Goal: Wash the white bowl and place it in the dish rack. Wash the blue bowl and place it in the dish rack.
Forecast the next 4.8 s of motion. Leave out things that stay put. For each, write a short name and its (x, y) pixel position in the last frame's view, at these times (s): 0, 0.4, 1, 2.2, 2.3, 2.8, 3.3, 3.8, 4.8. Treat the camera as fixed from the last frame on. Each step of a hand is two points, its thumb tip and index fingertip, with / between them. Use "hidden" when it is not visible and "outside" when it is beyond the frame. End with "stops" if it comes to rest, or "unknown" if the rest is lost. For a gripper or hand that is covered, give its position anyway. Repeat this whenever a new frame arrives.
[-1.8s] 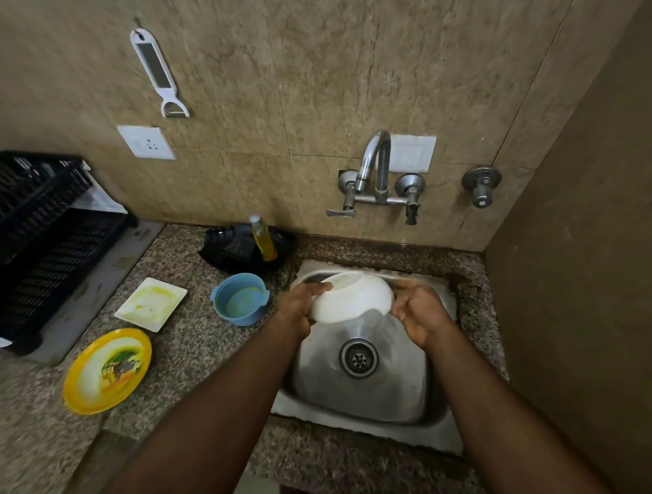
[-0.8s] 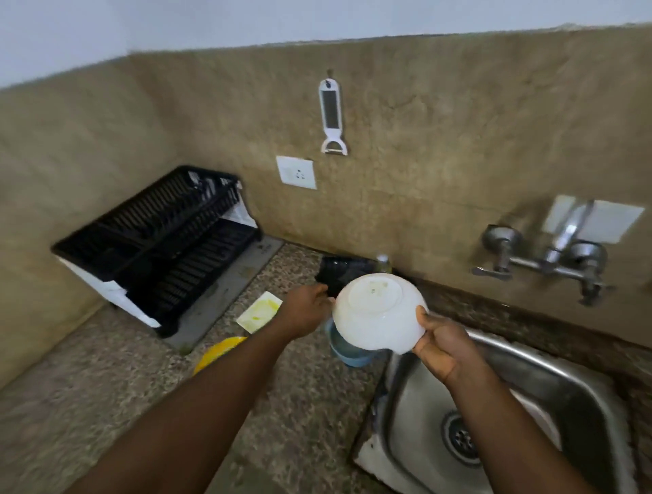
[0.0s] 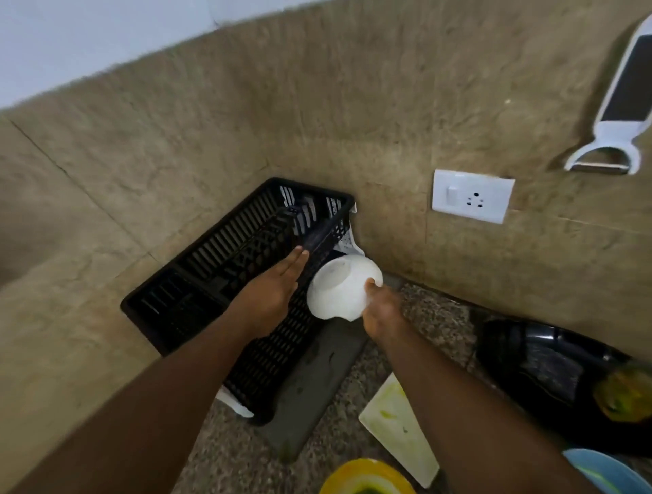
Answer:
white bowl: (343, 287) (331, 290) (315, 293) (320, 283) stops
blue bowl: (608, 475) hidden hidden outside outside outside outside outside outside
left hand: (292, 285)/(302, 252) (291, 283)/(304, 249) (288, 288)/(304, 250) outside/(563, 482) outside outside outside outside outside

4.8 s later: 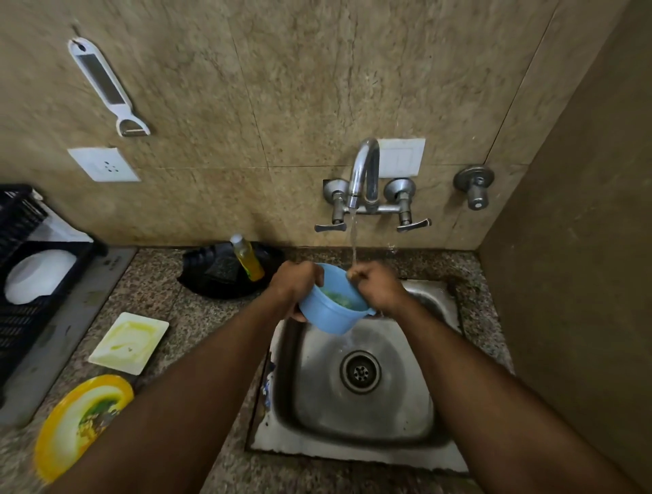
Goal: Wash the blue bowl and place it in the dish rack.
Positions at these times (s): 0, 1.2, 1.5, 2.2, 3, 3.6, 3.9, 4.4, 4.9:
blue bowl: (335, 300) (337, 304) (343, 297) (336, 281) (341, 295) (378, 300) (377, 288) (357, 291) (336, 275)
left hand: (321, 280)/(318, 279) (330, 270)/(334, 280) (325, 281)/(341, 282) (313, 274)/(318, 267) (326, 274)/(334, 271) (367, 270)/(375, 270) (362, 261)/(354, 278) (342, 256)/(348, 265) (318, 241)/(324, 245)
right hand: (348, 278)/(345, 285) (339, 275)/(338, 278) (358, 269)/(368, 287) (369, 268)/(360, 266) (343, 272)/(342, 274) (405, 269)/(405, 272) (405, 266)/(406, 269) (369, 266)/(384, 291) (348, 257)/(350, 279)

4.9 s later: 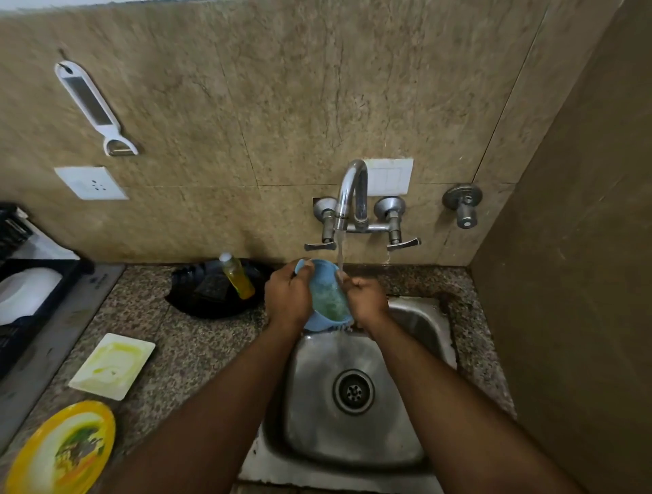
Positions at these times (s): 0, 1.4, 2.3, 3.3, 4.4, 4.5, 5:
blue bowl: (326, 295) (338, 328) (337, 331) (323, 323) (347, 355) (337, 347) (332, 334)
left hand: (306, 262)/(313, 265) (318, 308)/(323, 306) (314, 334)/(325, 331) (307, 318)/(314, 306) (322, 328)/(335, 352) (328, 321)/(340, 340) (313, 339)/(322, 319)
right hand: (337, 276)/(341, 299) (339, 371)/(343, 365) (364, 328)/(361, 329) (355, 339)/(349, 339) (357, 352)/(356, 349) (344, 358)/(347, 353) (367, 327)/(345, 325)

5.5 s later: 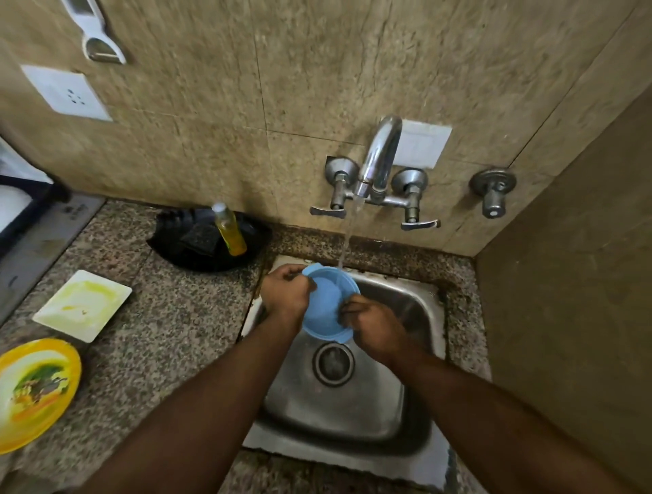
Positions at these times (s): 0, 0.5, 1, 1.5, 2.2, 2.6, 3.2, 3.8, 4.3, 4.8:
blue bowl: (328, 303) (331, 301) (333, 297) (345, 312) (334, 309) (349, 291) (352, 299) (343, 308) (332, 305) (321, 305)
left hand: (315, 284)/(311, 271) (314, 292)/(328, 279) (310, 282)/(325, 268) (329, 298)/(340, 284) (342, 281)/(313, 290) (342, 301)/(331, 287) (327, 294)/(326, 276) (355, 271)/(324, 280) (340, 269)/(319, 273) (313, 271)/(303, 272)
right hand: (347, 329)/(342, 326) (356, 303)/(341, 287) (357, 319)/(343, 313) (357, 293)/(368, 271) (355, 288)/(356, 286) (378, 286)/(383, 283) (370, 294)/(373, 296) (366, 300)/(362, 312) (335, 273)/(337, 288) (337, 278)/(327, 274)

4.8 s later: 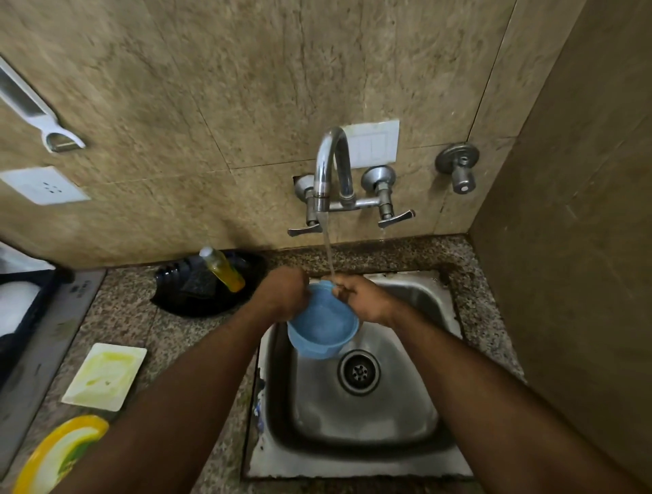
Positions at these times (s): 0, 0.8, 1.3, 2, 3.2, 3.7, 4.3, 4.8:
blue bowl: (323, 321) (342, 304) (345, 291) (337, 297) (330, 332) (323, 340) (322, 339) (320, 327)
left hand: (307, 290)/(298, 293) (346, 327)/(348, 316) (368, 319)/(358, 304) (360, 328)/(354, 321) (321, 273)/(344, 284) (317, 276)/(334, 288) (311, 275)/(326, 286) (316, 276)/(333, 285)
right hand: (331, 290)/(321, 289) (358, 283)/(357, 282) (365, 273)/(363, 280) (348, 281)/(347, 286) (331, 276)/(328, 284) (318, 293)/(322, 290) (324, 288)/(324, 295) (320, 291)/(324, 287)

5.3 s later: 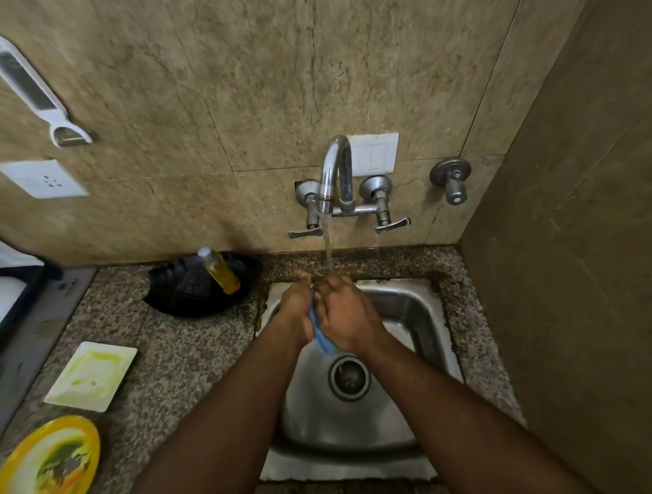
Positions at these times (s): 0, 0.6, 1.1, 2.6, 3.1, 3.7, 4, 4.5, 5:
blue bowl: (321, 333) (328, 322) (331, 290) (331, 295) (343, 292) (328, 305) (330, 302) (338, 304) (326, 342)
left hand: (310, 273)/(335, 287) (314, 271)/(333, 283) (293, 300)/(315, 294) (313, 271)/(340, 288) (326, 277)/(331, 286) (319, 311)/(318, 295) (297, 294)/(309, 299) (315, 305)/(318, 291) (308, 337)/(306, 325)
right hand: (320, 295)/(321, 298) (321, 280)/(318, 289) (306, 310)/(314, 277) (328, 313)/(350, 261) (361, 321)/(340, 310) (346, 308)/(343, 297) (345, 339)/(345, 283) (348, 342)/(353, 285) (345, 362)/(338, 321)

